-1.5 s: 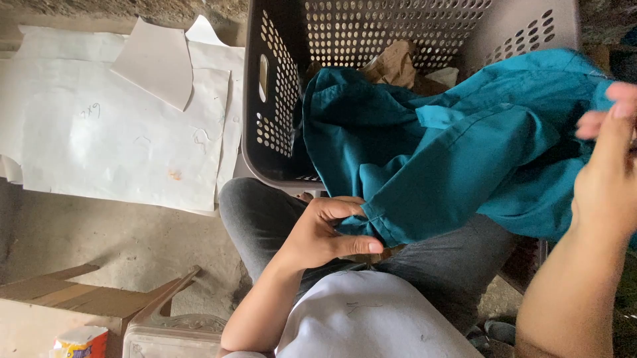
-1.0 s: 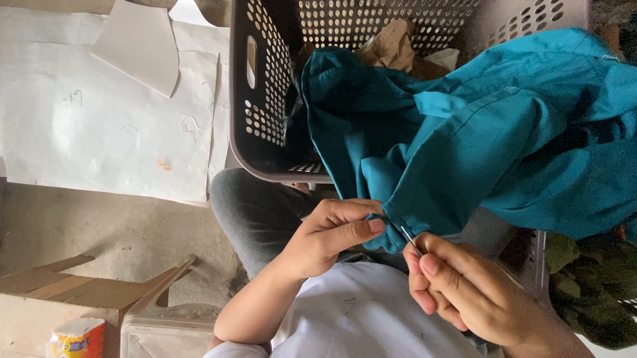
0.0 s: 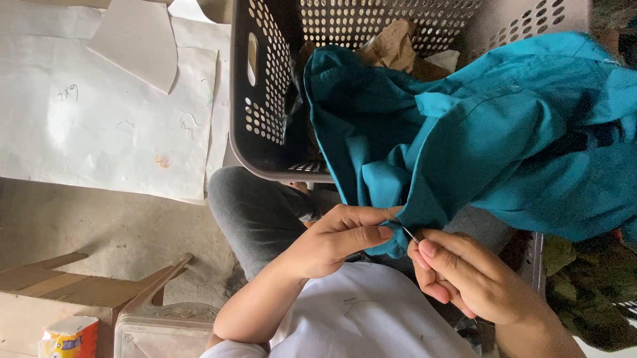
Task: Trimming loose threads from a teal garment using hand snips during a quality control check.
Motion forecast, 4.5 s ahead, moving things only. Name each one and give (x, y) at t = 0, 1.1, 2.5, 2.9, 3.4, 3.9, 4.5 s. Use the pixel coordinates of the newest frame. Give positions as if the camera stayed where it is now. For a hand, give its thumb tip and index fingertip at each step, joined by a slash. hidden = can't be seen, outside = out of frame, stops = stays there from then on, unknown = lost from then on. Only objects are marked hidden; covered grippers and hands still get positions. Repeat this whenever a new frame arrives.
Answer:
teal garment: (475, 137) (471, 138) (460, 137) (460, 136) (463, 136) stops
small metal thread snips: (416, 242) (425, 259) (416, 253) (415, 251) (414, 250) (410, 249) (425, 247)
left hand: (390, 234)/(420, 212) (397, 249)/(404, 241) (392, 240)/(397, 232) (391, 239)/(401, 233) (391, 238)/(400, 228) (389, 242)/(399, 228) (391, 249)/(399, 215)
right hand: (435, 264)/(415, 243) (434, 260)/(436, 286) (430, 267)/(417, 272) (422, 260)/(433, 297) (434, 277)/(424, 248) (430, 283)/(417, 253) (436, 261)/(416, 245)

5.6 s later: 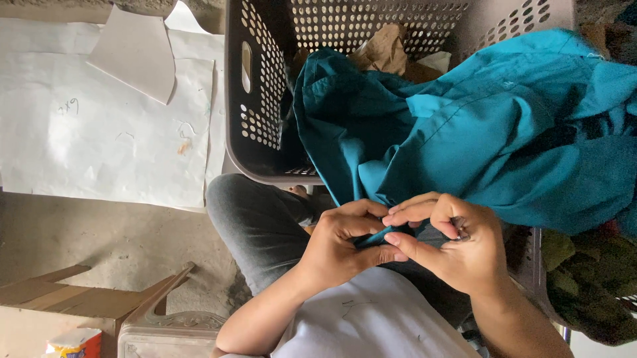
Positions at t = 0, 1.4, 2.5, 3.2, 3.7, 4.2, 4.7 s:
small metal thread snips: (461, 232) (476, 238) (459, 251) (458, 256) (460, 256) (456, 233) (404, 249)
left hand: (403, 257)/(405, 239) (392, 249)/(395, 231) (391, 257)/(392, 252) (399, 258)/(406, 243) (400, 246)/(412, 236) (394, 236)/(393, 235) (383, 233)/(384, 234)
right hand: (391, 230)/(445, 237) (435, 217)/(463, 240) (416, 247)/(443, 258) (424, 226)/(446, 253) (427, 224)/(446, 251) (456, 250)/(443, 237) (408, 260)/(396, 245)

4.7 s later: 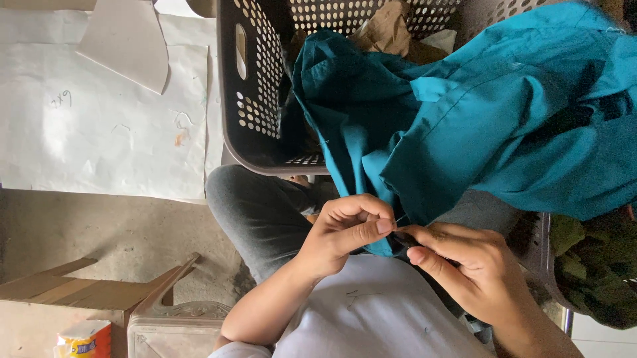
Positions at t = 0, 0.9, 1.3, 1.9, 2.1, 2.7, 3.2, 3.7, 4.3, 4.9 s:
teal garment: (464, 117) (463, 117) (464, 116) (461, 116) (461, 116) (459, 115) (459, 117) (461, 121) (471, 133) (484, 140)
small metal thread snips: (410, 242) (405, 238) (404, 237) (408, 241) (408, 241) (407, 238) (452, 246) (439, 243) (435, 243) (443, 256)
left hand: (388, 226)/(389, 226) (392, 226)/(397, 228) (391, 224)/(394, 227) (390, 242)/(392, 231) (389, 239)/(393, 231) (389, 236)/(392, 232) (387, 239)/(392, 232) (402, 256)/(396, 222) (388, 229)/(385, 237) (394, 247)/(387, 229)
right hand: (415, 254)/(402, 238) (404, 245)/(398, 234) (410, 246)/(398, 232) (412, 247)/(406, 234) (412, 248)/(406, 234) (410, 245)/(404, 229) (433, 271)/(422, 239) (414, 235)/(408, 235) (396, 241)/(398, 232) (407, 245)/(409, 249)

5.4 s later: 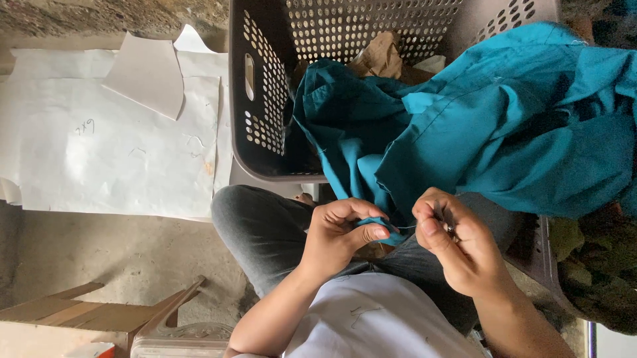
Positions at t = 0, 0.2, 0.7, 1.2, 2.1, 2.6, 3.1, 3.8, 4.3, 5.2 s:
teal garment: (458, 129) (457, 128) (456, 132) (459, 154) (487, 184) (507, 175) (468, 117) (445, 87) stops
small metal thread snips: (445, 225) (481, 210) (426, 220) (403, 265) (456, 279) (438, 184) (435, 125) (440, 129) (426, 121) (460, 129)
left hand: (387, 233)/(381, 220) (384, 229)/(381, 219) (357, 203)/(359, 202) (340, 215)/(347, 216) (336, 225)/(343, 222) (374, 158)/(365, 113) (371, 110)/(376, 92) (359, 108)/(375, 107) (358, 114)/(335, 144) (352, 109)/(350, 135)
right hand: (425, 222)/(421, 230) (475, 221)/(465, 234) (394, 217)/(390, 210) (380, 248)/(375, 242) (398, 286)/(405, 254) (395, 153)/(398, 163) (411, 107)/(406, 114) (398, 130)/(404, 112) (409, 103)/(405, 114) (441, 111)/(443, 119)

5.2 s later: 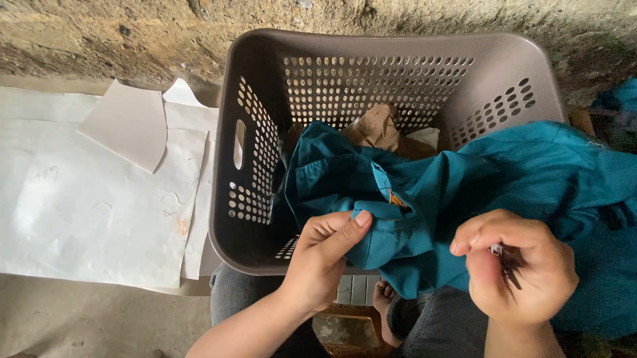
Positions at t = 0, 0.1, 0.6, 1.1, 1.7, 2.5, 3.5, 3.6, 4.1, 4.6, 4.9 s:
small metal thread snips: (506, 262) (486, 254) (409, 236) (474, 231) (445, 238) (460, 231) (447, 228) (449, 230) (442, 250) (445, 227) (458, 223)
left hand: (365, 215)/(362, 249) (366, 214)/(365, 247) (373, 225)/(366, 256) (358, 213)/(368, 237) (352, 196)/(357, 226) (372, 212)/(361, 240) (378, 224)/(388, 220) (376, 223)/(386, 219) (356, 201)/(362, 207) (359, 208)/(365, 209) (394, 245)/(377, 203)
right hand: (479, 234)/(480, 243) (442, 296)/(473, 211) (401, 241)/(407, 221) (476, 253)/(452, 211) (404, 226)/(411, 209) (430, 205)/(425, 214) (427, 216)/(420, 225) (430, 219)/(421, 225) (389, 236)/(404, 222) (416, 213)/(415, 220) (431, 209)/(430, 224)

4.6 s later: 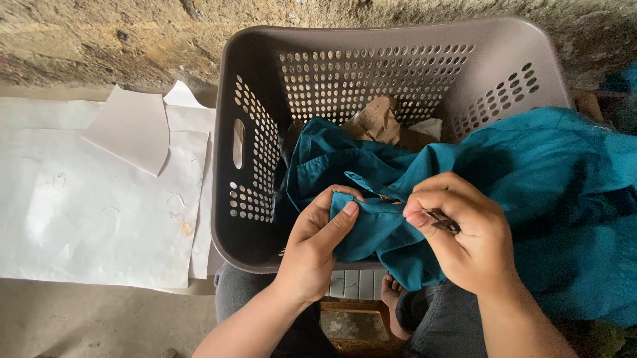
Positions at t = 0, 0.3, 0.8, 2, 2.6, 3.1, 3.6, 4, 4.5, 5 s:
small metal thread snips: (443, 222) (456, 217) (459, 218) (405, 210) (400, 212) (398, 214) (398, 216) (423, 226) (447, 203) (495, 201)
left hand: (355, 205)/(361, 206) (392, 241)/(374, 200) (364, 205)/(361, 195) (362, 208)/(354, 200) (364, 209)/(353, 202) (361, 211)/(360, 196) (362, 218)/(363, 200) (362, 214)/(377, 196) (308, 165)/(319, 153) (363, 217)/(359, 181)
right hand: (413, 208)/(413, 215) (429, 204)/(428, 219) (441, 245)/(445, 180) (397, 214)/(404, 198) (391, 218)/(402, 205) (388, 220)/(400, 203) (393, 217)/(399, 202) (390, 216)/(396, 213) (395, 194)/(438, 217) (436, 195)/(480, 207)

